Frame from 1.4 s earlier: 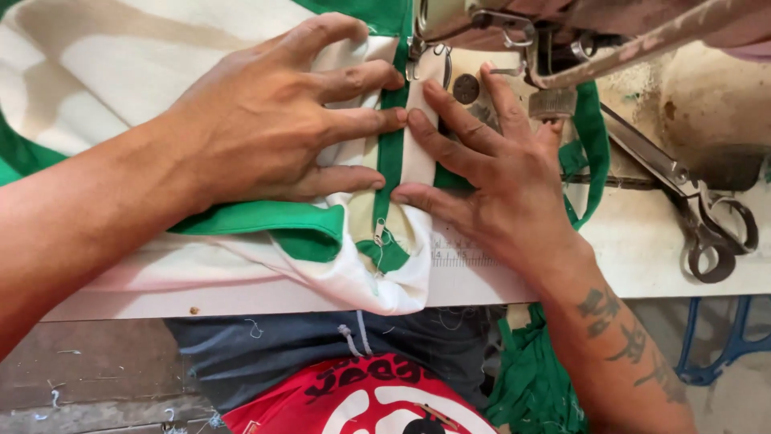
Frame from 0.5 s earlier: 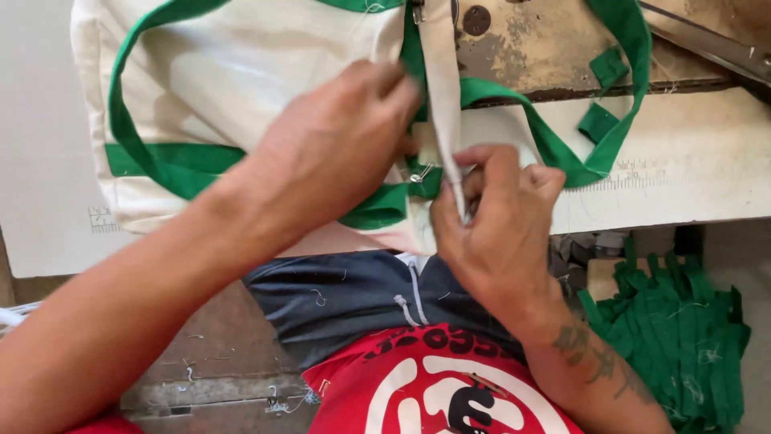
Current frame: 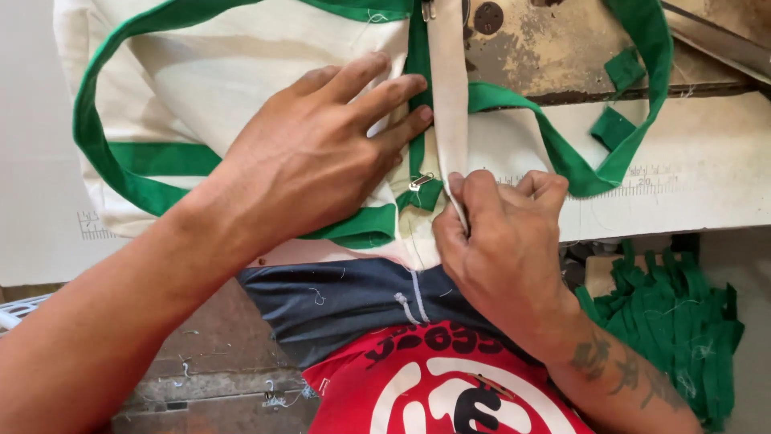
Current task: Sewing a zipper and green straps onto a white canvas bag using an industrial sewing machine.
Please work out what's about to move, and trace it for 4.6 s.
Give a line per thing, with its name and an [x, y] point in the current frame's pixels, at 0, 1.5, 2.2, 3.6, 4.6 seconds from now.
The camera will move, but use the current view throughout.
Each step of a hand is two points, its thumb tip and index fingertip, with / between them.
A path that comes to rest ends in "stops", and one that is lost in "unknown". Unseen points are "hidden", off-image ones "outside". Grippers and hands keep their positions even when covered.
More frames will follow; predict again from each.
white canvas bag with green straps: [259, 115] [246, 118] [245, 56] [227, 24] [263, 28]
left hand: [398, 160]/[428, 113] [402, 164]/[427, 124] [388, 97]/[415, 64] [389, 100]/[409, 50] [452, 130]/[390, 100]
right hand: [456, 194]/[462, 209] [439, 183]/[434, 126] [440, 120]/[431, 67] unknown

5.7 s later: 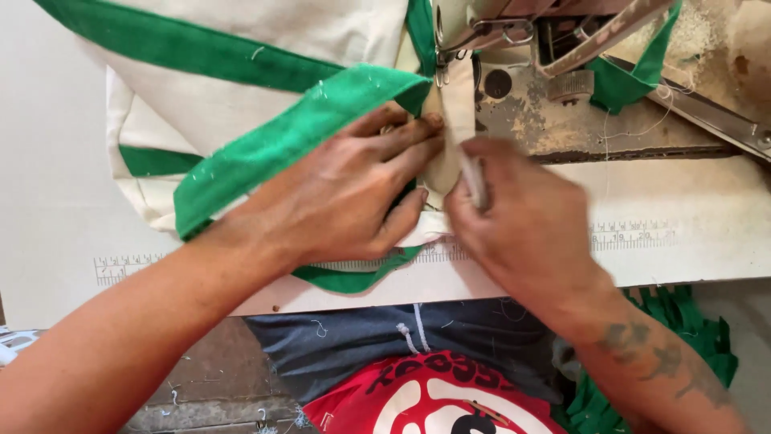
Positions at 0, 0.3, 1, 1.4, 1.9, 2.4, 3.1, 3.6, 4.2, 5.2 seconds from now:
white canvas bag with green straps: [265, 102] [271, 120] [268, 118] [272, 116] [276, 117] [262, 107] [223, 174] [226, 159] [243, 153] [253, 199]
left hand: [428, 188]/[445, 144] [447, 193]/[451, 127] [426, 206]/[442, 140] [436, 214]/[450, 157] [428, 208]/[455, 139] [426, 180]/[447, 111] [364, 298]/[413, 249] [420, 209]/[458, 170] [441, 229]/[435, 174] [455, 308]/[448, 319]
right hand: [464, 178]/[470, 147] [482, 151]/[509, 141] [443, 191]/[455, 160] [458, 172]/[453, 133] [467, 175]/[463, 128] [465, 146]/[459, 101] [500, 152]/[483, 120] [466, 257]/[454, 216] [492, 216]/[464, 209] [509, 255]/[502, 179]

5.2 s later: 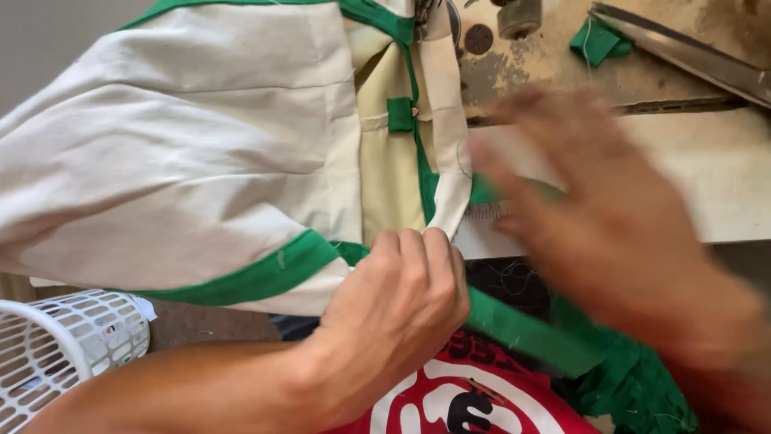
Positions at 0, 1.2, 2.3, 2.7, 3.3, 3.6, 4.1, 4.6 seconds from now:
white canvas bag with green straps: [235, 157] [228, 134] [232, 97] [225, 153] [229, 137] [222, 125] [228, 135] [219, 125]
left hand: [431, 265]/[428, 278] [446, 225]/[435, 114] [406, 168]/[420, 85] [359, 253]/[370, 217] [360, 203]/[412, 125] [286, 195]/[302, 142] [157, 209]/[200, 177] [425, 98]/[418, 87]
right hand: [484, 211]/[474, 134] [504, 130]/[505, 69] [448, 109]/[440, 52] [587, 140]/[556, 105] [457, 177]/[439, 162] [453, 151]/[440, 137] [452, 175]/[432, 162] [456, 201]/[440, 178]

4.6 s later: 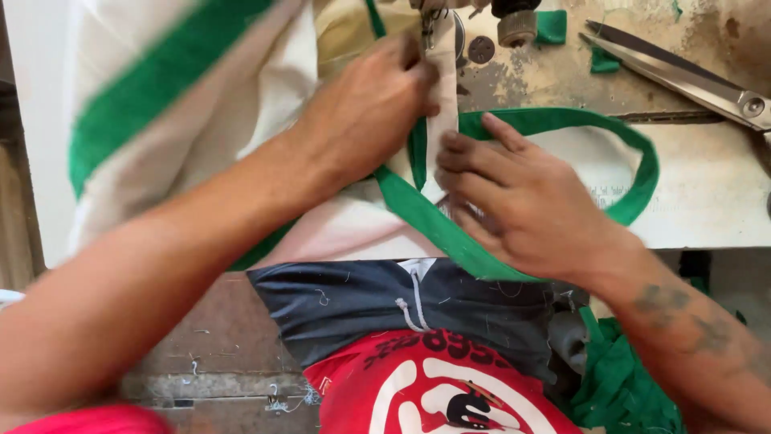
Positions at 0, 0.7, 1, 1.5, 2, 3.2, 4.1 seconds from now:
white canvas bag with green straps: [241, 121] [239, 116] [234, 115] [231, 112] [230, 104] [235, 125] [214, 96]
large metal tailor's scissors: [729, 99] [661, 106] [532, 112] [543, 113] [547, 144] [665, 65] [665, 65]
left hand: [432, 103]/[425, 93] [399, 93]/[398, 99] [410, 98]/[407, 101] [382, 80]/[385, 89] [372, 174]/[340, 178] [432, 224]/[425, 135] [423, 199]/[416, 121]
right hand: [458, 199]/[443, 178] [622, 101]/[619, 104] [476, 127]/[498, 107] [480, 125]/[507, 114] [485, 141]/[514, 140] [440, 172]/[427, 138] [447, 137]/[433, 112]

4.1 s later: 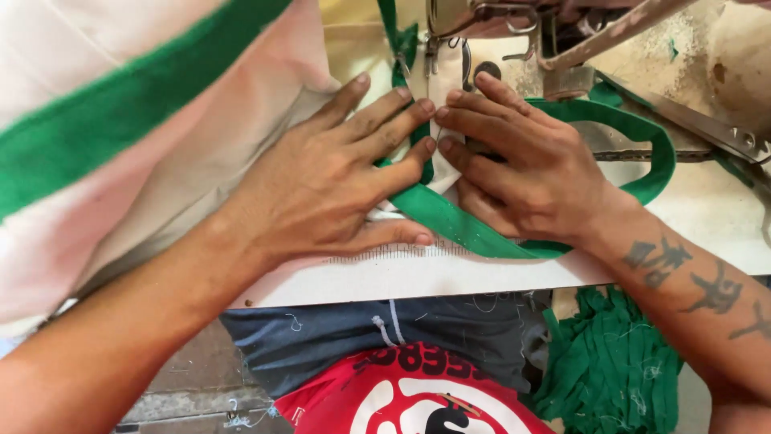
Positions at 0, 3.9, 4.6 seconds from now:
white canvas bag with green straps: [181, 121] [1, 294] outside
large metal tailor's scissors: [723, 133] [655, 153] hidden
left hand: [430, 242]/[422, 154] [296, 256]/[254, 278] [283, 431]/[231, 394]
right hand: [460, 177]/[442, 147] [667, 194]/[648, 200] [528, 332]/[557, 329]

